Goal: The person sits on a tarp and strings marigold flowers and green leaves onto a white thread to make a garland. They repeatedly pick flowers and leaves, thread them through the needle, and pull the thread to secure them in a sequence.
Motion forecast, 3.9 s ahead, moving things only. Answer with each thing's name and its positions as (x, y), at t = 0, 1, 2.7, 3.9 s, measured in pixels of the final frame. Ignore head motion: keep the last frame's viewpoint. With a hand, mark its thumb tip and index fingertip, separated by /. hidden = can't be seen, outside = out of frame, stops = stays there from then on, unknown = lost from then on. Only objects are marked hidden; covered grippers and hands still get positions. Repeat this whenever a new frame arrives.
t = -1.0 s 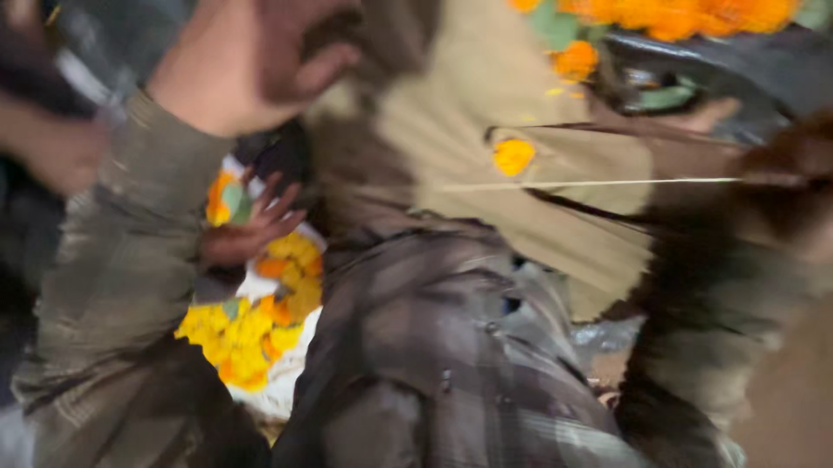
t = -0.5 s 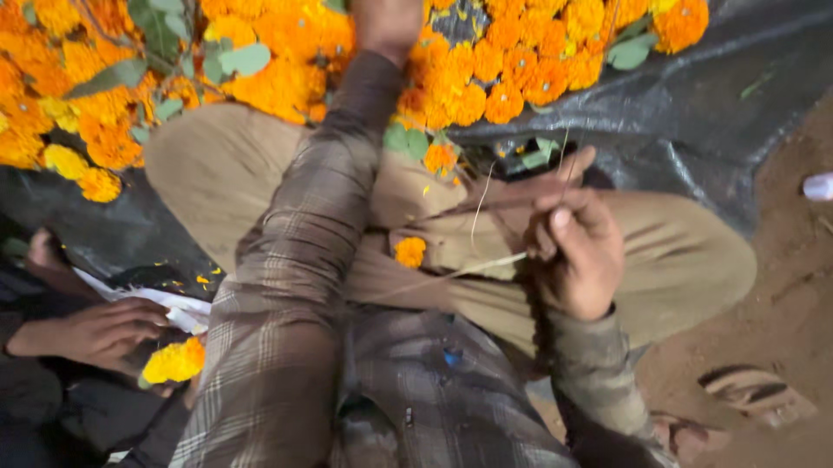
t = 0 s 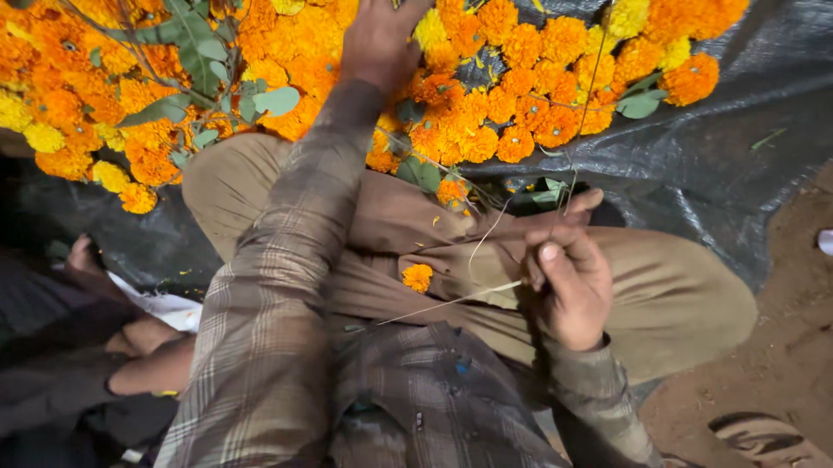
long needle with white thread: (569, 198) (461, 269) (484, 221) (441, 289)
yellow marigold flower: hidden (341, 137) (490, 191) (441, 261)
left hand: (413, 41)/(430, 11) (316, 151)/(322, 123) (418, 46)/(404, 2) (285, 161)/(271, 124)
right hand: (550, 244)/(535, 233) (479, 304)/(470, 294) (487, 227)/(477, 224) (454, 305)/(444, 297)

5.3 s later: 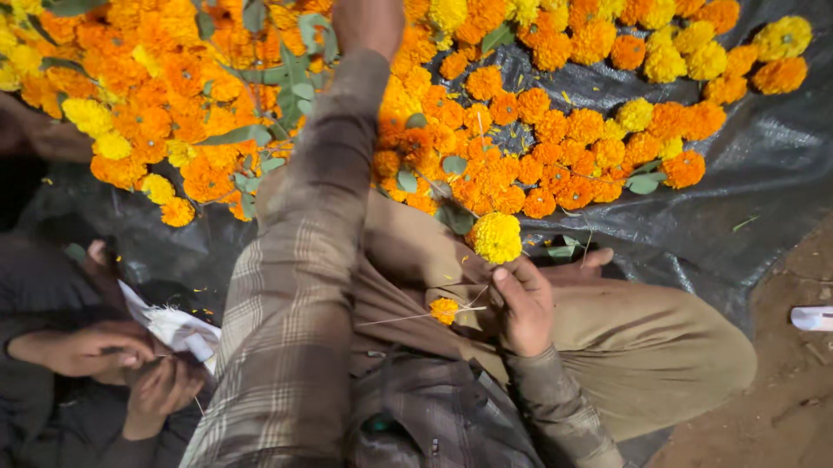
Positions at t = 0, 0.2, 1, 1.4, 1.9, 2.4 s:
long needle with white thread: (495, 266) (495, 275) (478, 358) (477, 356) (487, 331) (490, 275)
yellow marigold flower: (498, 247) (498, 254) (486, 337) (482, 333) (493, 308) (491, 253)
yellow marigold flower: (496, 233) (495, 239) (480, 319) (477, 316) (488, 290) (490, 235)
yellow marigold flower: hidden hidden (377, 208) (379, 210) (410, 181) (487, 217)
right hand: (501, 271)/(494, 275) (498, 276)/(489, 277) (489, 366)/(480, 354) (491, 366)/(480, 361) (496, 326)/(494, 331) (497, 285)/(491, 292)

